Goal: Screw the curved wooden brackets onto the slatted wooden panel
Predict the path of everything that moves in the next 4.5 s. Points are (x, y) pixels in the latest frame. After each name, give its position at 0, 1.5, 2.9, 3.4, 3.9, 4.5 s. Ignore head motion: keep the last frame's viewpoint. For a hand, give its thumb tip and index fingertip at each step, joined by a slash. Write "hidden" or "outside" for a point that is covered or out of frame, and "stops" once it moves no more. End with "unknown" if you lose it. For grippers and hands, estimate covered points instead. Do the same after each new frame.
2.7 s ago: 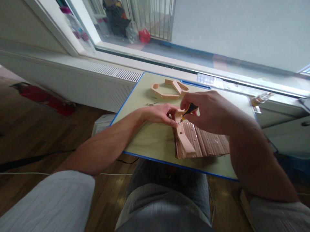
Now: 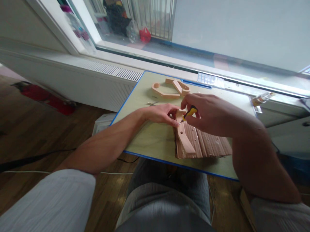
right hand: (190, 117)/(183, 112) (189, 115)/(184, 112) (189, 118)/(185, 115) (191, 116)/(185, 113) (183, 115)/(186, 113) (181, 114)/(192, 112)

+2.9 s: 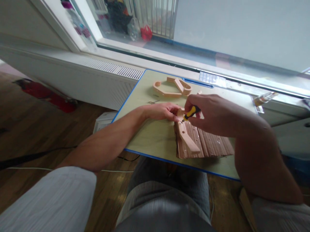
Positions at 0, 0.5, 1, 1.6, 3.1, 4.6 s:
yellow and black screwdriver: (191, 112) (191, 109) (192, 108) (193, 107) (215, 95) (222, 107)
small metal screw: (182, 122) (182, 122) (181, 122) (181, 122) (183, 121) (192, 116)
left hand: (179, 124)/(180, 120) (178, 123)/(180, 120) (179, 124)/(183, 120) (180, 125)/(180, 119) (181, 126)/(184, 119) (194, 117)/(192, 114)
right hand: (191, 117)/(187, 114) (192, 115)/(187, 112) (185, 114)/(188, 111) (182, 113)/(194, 111) (195, 97)/(211, 100) (208, 108)/(215, 109)

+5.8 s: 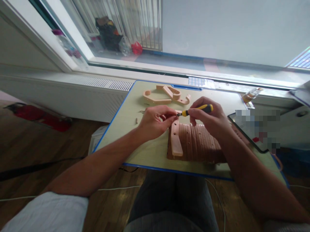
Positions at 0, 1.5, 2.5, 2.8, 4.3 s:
yellow and black screwdriver: (198, 110) (203, 105) (198, 113) (190, 115) (181, 116)
small metal screw: (177, 115) (183, 116) (177, 130) (175, 133) (173, 134)
left hand: (178, 118)/(179, 115) (168, 121)/(167, 120) (176, 136)/(176, 136) (177, 138)/(175, 138) (176, 139)/(172, 139)
right hand: (187, 110)/(194, 111) (196, 103)/(201, 105) (186, 115)/(192, 115) (178, 120)/(186, 120) (171, 124)/(182, 124)

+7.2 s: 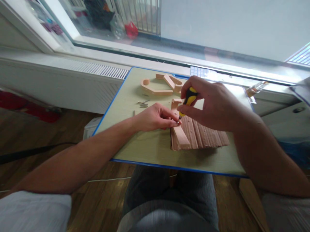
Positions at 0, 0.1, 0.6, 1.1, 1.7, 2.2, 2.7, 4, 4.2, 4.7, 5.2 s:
left hand: (179, 127)/(180, 126) (179, 127)/(181, 126) (179, 127)/(181, 125) (179, 127)/(181, 126) (178, 126)/(182, 125) (178, 127)/(180, 126) (179, 125)/(178, 125) (183, 123)/(183, 114) (183, 121)/(181, 112) (182, 118)/(184, 113) (183, 120)/(185, 114)
right hand: (184, 110)/(181, 100) (181, 109)/(181, 100) (183, 108)/(179, 99) (180, 110)/(181, 102) (180, 109)/(181, 99) (179, 111)/(181, 101) (176, 109)/(187, 101) (180, 103)/(183, 97) (178, 103)/(186, 97) (180, 106)/(183, 96) (177, 101)/(184, 99)

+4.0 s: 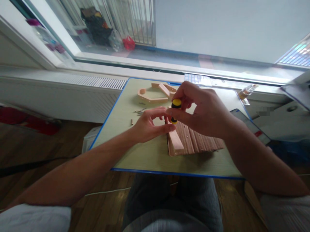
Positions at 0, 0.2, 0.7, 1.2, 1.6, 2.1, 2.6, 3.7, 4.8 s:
yellow and black screwdriver: (175, 110) (178, 109) (177, 110) (176, 109) (179, 110) (178, 110) (182, 110) (177, 110) (176, 109)
left hand: (176, 129)/(176, 121) (176, 127)/(174, 119) (175, 125)/(177, 120) (176, 126)/(178, 121) (176, 128)/(177, 122) (175, 123)/(181, 123) (177, 129)/(177, 119) (175, 125)/(178, 118) (175, 124)/(178, 118)
right hand: (170, 112)/(173, 106) (168, 112)/(176, 106) (170, 114)/(173, 105) (168, 110)/(175, 107) (162, 113)/(182, 109) (176, 111)/(172, 109) (170, 109)/(190, 109) (171, 112)/(173, 109) (175, 110)/(171, 102)

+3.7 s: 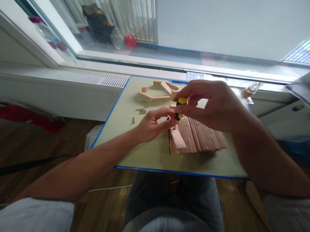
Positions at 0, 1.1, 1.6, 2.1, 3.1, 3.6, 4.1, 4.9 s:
left hand: (177, 123)/(181, 116) (178, 122)/(180, 117) (178, 122)/(180, 117) (179, 122)/(178, 117) (178, 124)/(174, 119) (178, 120)/(179, 116) stops
right hand: (174, 109)/(177, 106) (178, 107)/(174, 99) (174, 107)/(177, 103) (171, 107)/(175, 98) (170, 108)/(174, 99) (177, 102)/(169, 98) (173, 106)/(174, 104) (173, 108)/(171, 100)

